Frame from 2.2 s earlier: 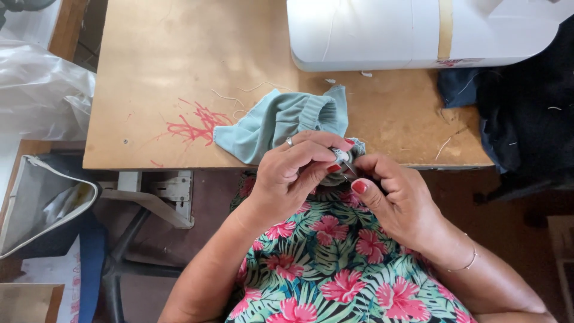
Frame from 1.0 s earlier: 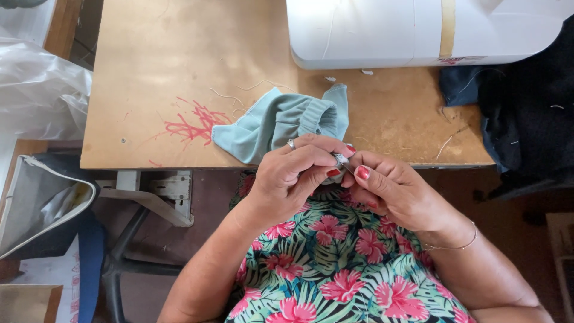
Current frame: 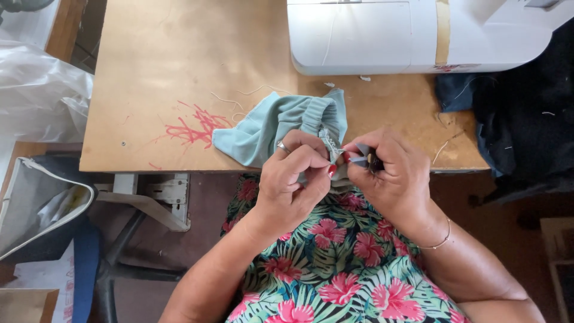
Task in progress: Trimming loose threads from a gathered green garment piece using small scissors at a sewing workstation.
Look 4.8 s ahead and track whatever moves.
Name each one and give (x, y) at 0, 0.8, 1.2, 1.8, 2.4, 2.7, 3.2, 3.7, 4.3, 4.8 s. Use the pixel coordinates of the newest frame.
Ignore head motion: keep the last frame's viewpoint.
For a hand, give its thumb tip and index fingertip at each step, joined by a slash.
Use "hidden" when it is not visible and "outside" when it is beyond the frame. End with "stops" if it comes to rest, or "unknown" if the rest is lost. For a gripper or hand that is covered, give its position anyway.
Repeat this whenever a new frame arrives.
small black thread snips: (369, 161) (371, 163) (388, 145) (351, 173) (350, 174) (346, 170) (346, 166) (371, 166) (378, 158) (372, 160)
left hand: (328, 164)/(324, 169) (324, 159)/(328, 159) (328, 158)/(332, 160) (328, 156)/(330, 161) (328, 159)/(330, 162) (330, 164)/(332, 167) (330, 166)/(334, 169) (326, 162)/(328, 167) (321, 147)/(323, 149) (311, 154)/(318, 153)
right hand: (354, 150)/(350, 149) (350, 153)/(352, 151) (365, 150)/(382, 132) (354, 176)/(344, 172) (355, 175)/(343, 178) (357, 168)/(344, 183) (355, 169)/(344, 186) (347, 158)/(346, 152) (356, 151)/(354, 146) (351, 152)/(350, 147)

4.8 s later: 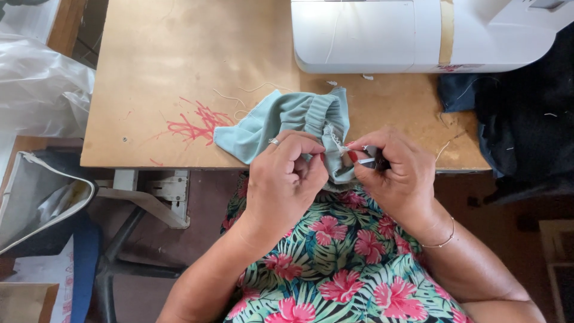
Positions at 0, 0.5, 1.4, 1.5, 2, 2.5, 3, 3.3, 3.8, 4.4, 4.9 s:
small black thread snips: (374, 159) (366, 170) (348, 189) (349, 176) (346, 172) (345, 169) (343, 167) (345, 166) (345, 167) (394, 168) (375, 152)
left hand: (314, 152)/(321, 151) (339, 165)/(326, 166) (323, 154)/(323, 157) (322, 154)/(326, 154) (320, 156)/(328, 157) (321, 159)/(329, 159) (323, 161)/(330, 161) (323, 163)/(330, 162) (323, 163)/(330, 164) (324, 160)/(326, 161) (319, 163)/(320, 168)
right hand: (354, 150)/(352, 146) (346, 155)/(346, 153) (345, 205)/(340, 180) (349, 187)/(346, 173) (347, 179)/(346, 172) (350, 176)/(335, 181) (351, 171)/(342, 189) (356, 171)/(345, 191) (355, 171)/(347, 191) (362, 170)/(378, 150) (347, 143)/(351, 141)

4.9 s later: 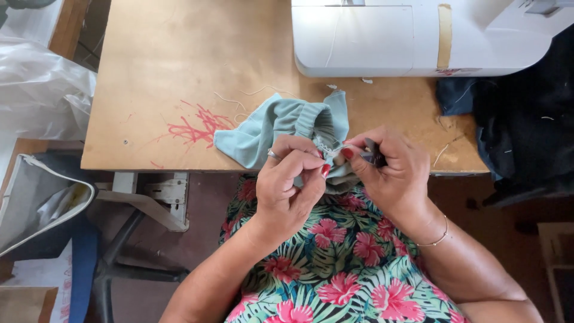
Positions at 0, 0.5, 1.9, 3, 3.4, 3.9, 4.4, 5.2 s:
gathered mint green garment piece: (291, 126) (291, 128) (287, 127) (288, 123) (298, 121) (359, 141) (333, 122) (349, 144)
small black thread snips: (375, 154) (373, 164) (346, 172) (368, 158) (379, 144) (447, 146) (363, 210) (417, 108)
left hand: (319, 165)/(321, 170) (326, 160)/(325, 163) (327, 163)/(328, 164) (327, 165)/(324, 169) (323, 156)/(320, 151) (352, 175)/(320, 158) (290, 30)/(316, 3) (348, 104)/(355, 122)
right hand: (347, 145)/(352, 143) (347, 154)/(345, 150) (354, 173)/(338, 180) (348, 150)/(351, 147) (362, 150)/(349, 140) (403, 124)/(421, 102) (326, 229)/(337, 172) (391, 100)/(394, 93)

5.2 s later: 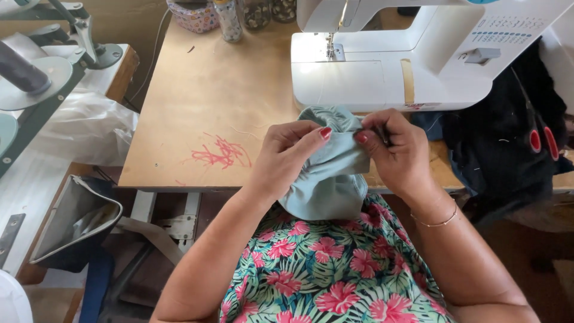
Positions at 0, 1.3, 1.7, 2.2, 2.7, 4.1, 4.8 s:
gathered mint green garment piece: (332, 163) (346, 178) (340, 178) (341, 174) (341, 167) (328, 133) (318, 135)
small black thread snips: (384, 136) (403, 139) (408, 148) (397, 161) (370, 197) (386, 219) (372, 155)
left hand: (326, 131)/(334, 145) (351, 162)/(345, 159) (335, 151)/(322, 180) (329, 151)/(329, 184) (337, 152)/(329, 185) (302, 65)/(323, 75) (324, 153)/(324, 99)
right hand: (363, 131)/(365, 126) (372, 142)/(368, 134) (368, 142)/(375, 132) (374, 146)/(373, 160) (343, 181)/(345, 170) (346, 232)/(354, 195) (346, 156)/(339, 152)

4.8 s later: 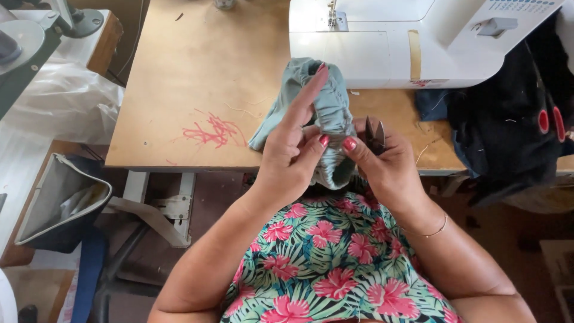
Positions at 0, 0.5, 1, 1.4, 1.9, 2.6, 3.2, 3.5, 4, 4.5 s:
gathered mint green garment piece: (318, 117) (316, 109) (315, 114) (315, 125) (321, 131) stops
small black thread snips: (375, 139) (375, 141) (375, 144) (364, 149) (379, 146) (359, 179) (347, 182) (346, 182) (344, 182) (376, 190)
left hand: (324, 137)/(326, 77) (342, 143)/(335, 127) (339, 145)/(326, 135) (320, 153)/(321, 149) (320, 150)/(316, 158) (327, 162)/(327, 167) (328, 166)/(330, 172) (327, 168)/(330, 173) (327, 169)/(330, 173) (324, 169)/(322, 173)
right hand: (347, 140)/(339, 136) (347, 139)/(351, 141) (347, 135)/(349, 138) (350, 141)/(346, 137) (347, 139)/(345, 138) (361, 184)/(351, 174) (346, 185)/(335, 186) (347, 185)/(335, 185) (347, 187)/(338, 187) (347, 203)/(355, 182)

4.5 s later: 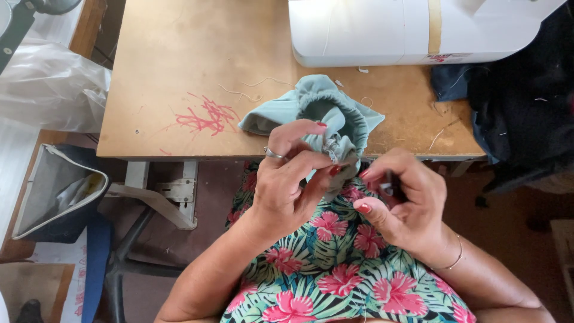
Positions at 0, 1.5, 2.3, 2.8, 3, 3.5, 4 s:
small black thread snips: (388, 187) (354, 175) (353, 174) (348, 168) (348, 168) (382, 186) (357, 162)
left hand: (329, 163)/(327, 168) (335, 159)/(339, 167) (334, 161)/(335, 166) stops
right hand: (355, 201)/(364, 176) (359, 178)/(350, 172) (355, 178)/(347, 175) (355, 171)/(345, 177) (355, 168)/(342, 175) (346, 167)/(355, 154) (347, 148)/(346, 146)

